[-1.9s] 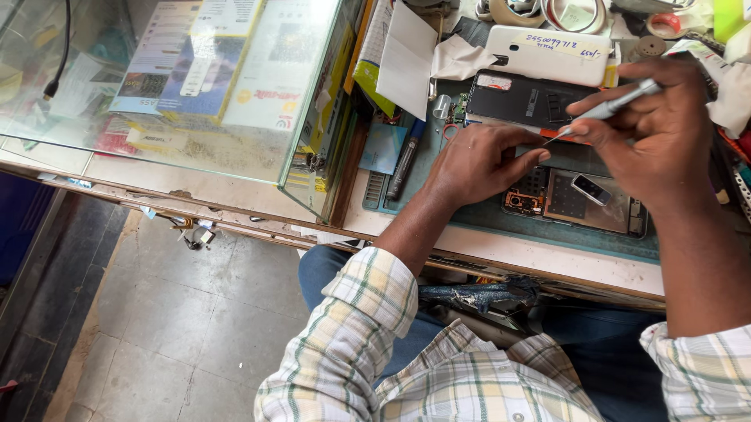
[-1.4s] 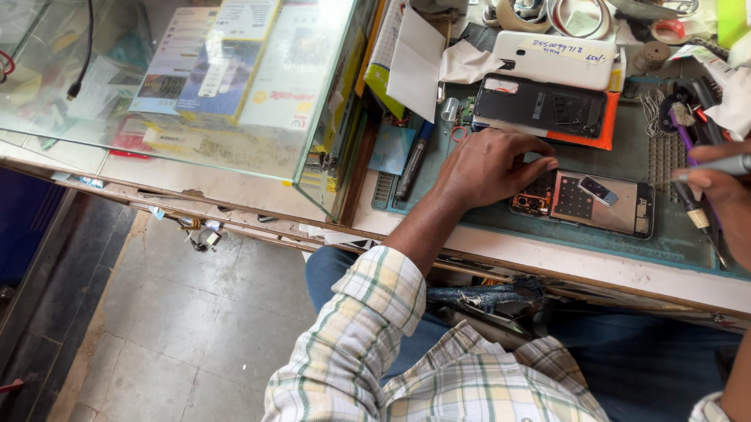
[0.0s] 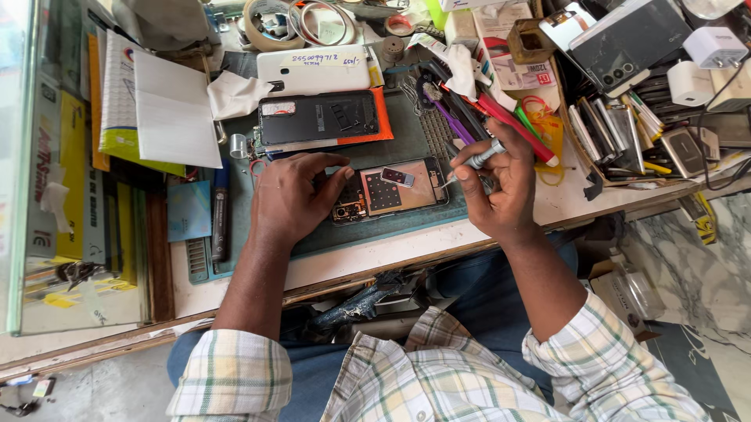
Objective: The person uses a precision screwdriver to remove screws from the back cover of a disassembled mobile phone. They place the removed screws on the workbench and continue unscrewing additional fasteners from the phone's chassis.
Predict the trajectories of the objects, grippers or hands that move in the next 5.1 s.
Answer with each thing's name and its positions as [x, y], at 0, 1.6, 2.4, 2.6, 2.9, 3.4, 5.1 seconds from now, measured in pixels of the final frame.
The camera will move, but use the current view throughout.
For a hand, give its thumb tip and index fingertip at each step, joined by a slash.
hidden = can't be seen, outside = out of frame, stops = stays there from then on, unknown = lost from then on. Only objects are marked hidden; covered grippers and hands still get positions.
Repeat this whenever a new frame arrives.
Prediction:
silver precision screwdriver: [476, 161] [434, 157] [459, 158] [460, 163] [459, 161] [455, 165] [467, 159]
left hand: [350, 171]/[342, 162] [300, 157]/[296, 154] [324, 163]/[321, 160] [336, 167]/[333, 163] [336, 169]/[330, 165] [337, 173]/[332, 168] [272, 184]/[267, 182]
right hand: [459, 171]/[494, 121] [409, 156]/[418, 120] [443, 168]/[461, 127] [445, 171]/[461, 135] [443, 170]/[456, 133] [443, 176]/[450, 136] [457, 174]/[462, 133]

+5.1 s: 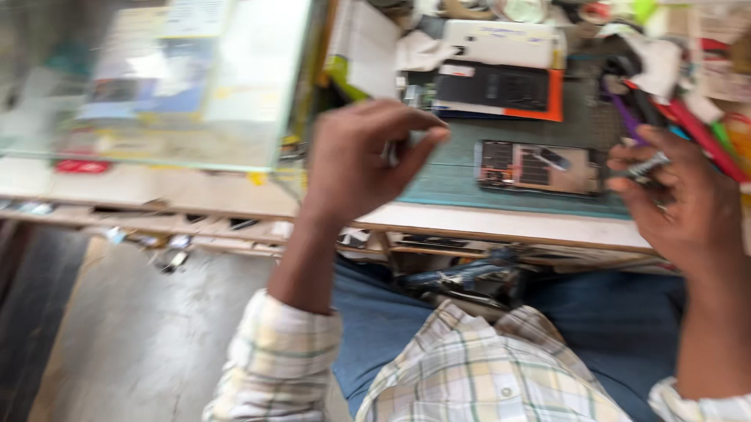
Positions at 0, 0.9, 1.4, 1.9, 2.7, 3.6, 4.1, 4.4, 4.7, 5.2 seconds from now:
silver precision screwdriver: [641, 169] hidden hidden hidden [617, 180] [638, 96] [585, 40] [582, 37] [576, 42] [558, 47]
left hand: [441, 133]/[437, 130] outside outside outside unknown

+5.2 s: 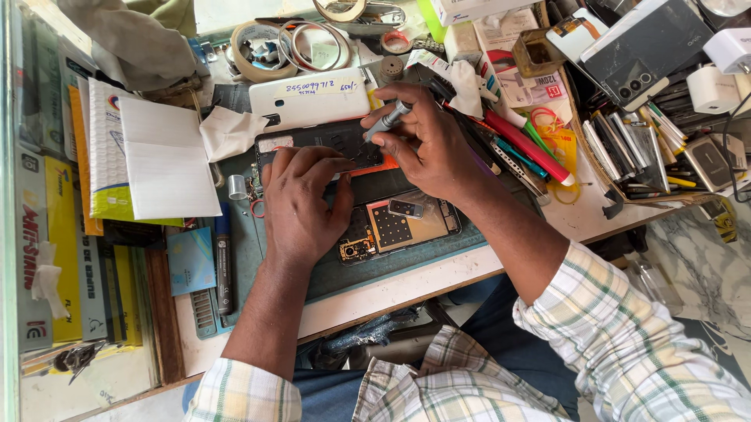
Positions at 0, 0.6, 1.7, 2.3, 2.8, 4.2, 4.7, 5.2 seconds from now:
silver precision screwdriver: [385, 122] [391, 120] [407, 119] [403, 123] [404, 124] [413, 122] [421, 119] [473, 153]
left hand: [341, 184]/[349, 166] [364, 166]/[349, 137] [365, 165]/[354, 139] [358, 165]/[358, 154] [357, 163]/[357, 156] [364, 163]/[356, 149] [370, 166]/[364, 155] [366, 183]/[359, 175]
right hand: [380, 132]/[383, 86] [384, 135]/[393, 87] [397, 133]/[414, 86] [392, 138]/[406, 93] [393, 140]/[406, 93] [403, 129]/[423, 91] [413, 128]/[433, 90] [463, 169]/[487, 115]

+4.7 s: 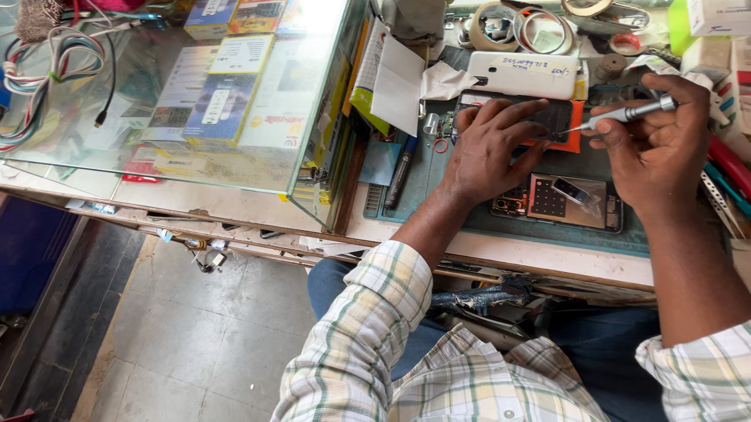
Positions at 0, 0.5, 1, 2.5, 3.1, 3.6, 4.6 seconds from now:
silver precision screwdriver: [620, 115] [665, 161] [664, 204] [659, 152] [653, 157] stops
left hand: [542, 146]/[541, 135] [532, 160]/[529, 150] [538, 175]/[529, 158] [532, 154]/[527, 148] [526, 147]/[523, 142] [518, 145]/[528, 120] [523, 145]/[529, 120]
right hand: [606, 122]/[648, 89] [644, 173]/[701, 126] [647, 213]/[700, 174] [639, 166]/[682, 117] [621, 173]/[667, 125] [619, 168]/[666, 122] [635, 166]/[674, 116]

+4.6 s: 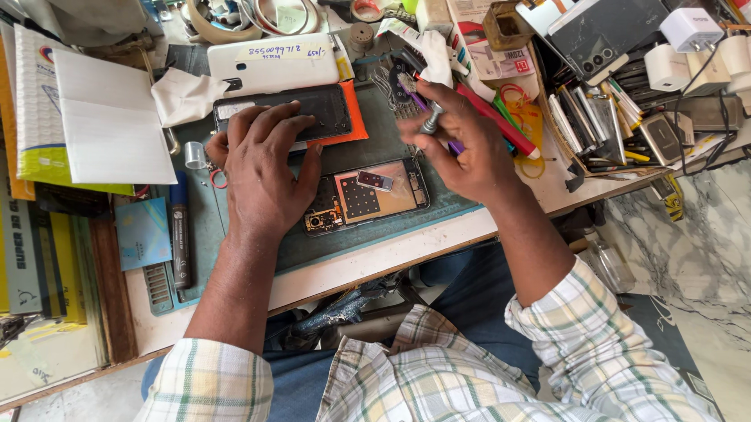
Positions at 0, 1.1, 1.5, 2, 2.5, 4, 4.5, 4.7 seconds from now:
silver precision screwdriver: [428, 125] [422, 127] [412, 54] [332, 72] [344, 65] [336, 85] stops
right hand: [418, 138]/[427, 83] [406, 142]/[419, 86] [389, 73]/[421, 7] [317, 97]/[322, 38] [323, 86]/[333, 29] [317, 106]/[331, 47] stops

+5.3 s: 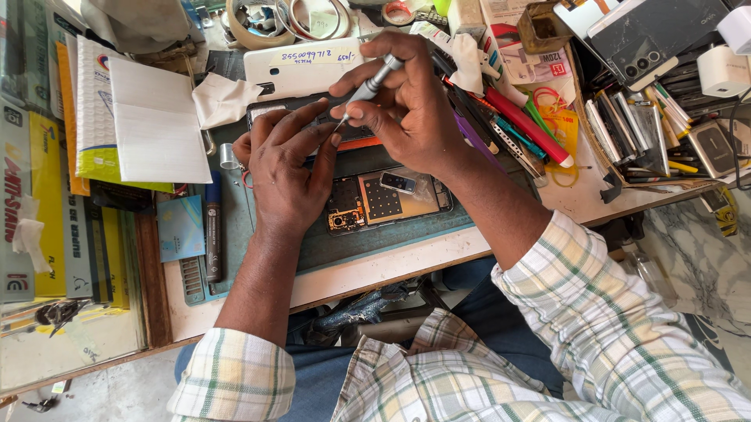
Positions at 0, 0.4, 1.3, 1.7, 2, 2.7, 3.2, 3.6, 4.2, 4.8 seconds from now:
silver precision screwdriver: [366, 90] [362, 93] [467, 124] [456, 130] [454, 134] [457, 133] [445, 134] [448, 129] [440, 133] [488, 112]
left hand: [337, 135]/[336, 123] [336, 137]/[334, 125] [340, 149]/[337, 144] [340, 150]/[338, 145] [340, 151]/[338, 145] [342, 150]/[339, 146] [345, 151]/[342, 144] [345, 151]/[341, 144] [348, 152]/[344, 145] [374, 162]/[371, 156]
right hand: [351, 107]/[368, 54] [352, 112]/[364, 59] [447, 137]/[472, 81] [441, 144]/[459, 89] [437, 147]/[452, 97] [427, 150]/[441, 102] [431, 150]/[439, 99] [435, 151]/[443, 95] [428, 154]/[431, 105] [466, 122]/[506, 72]

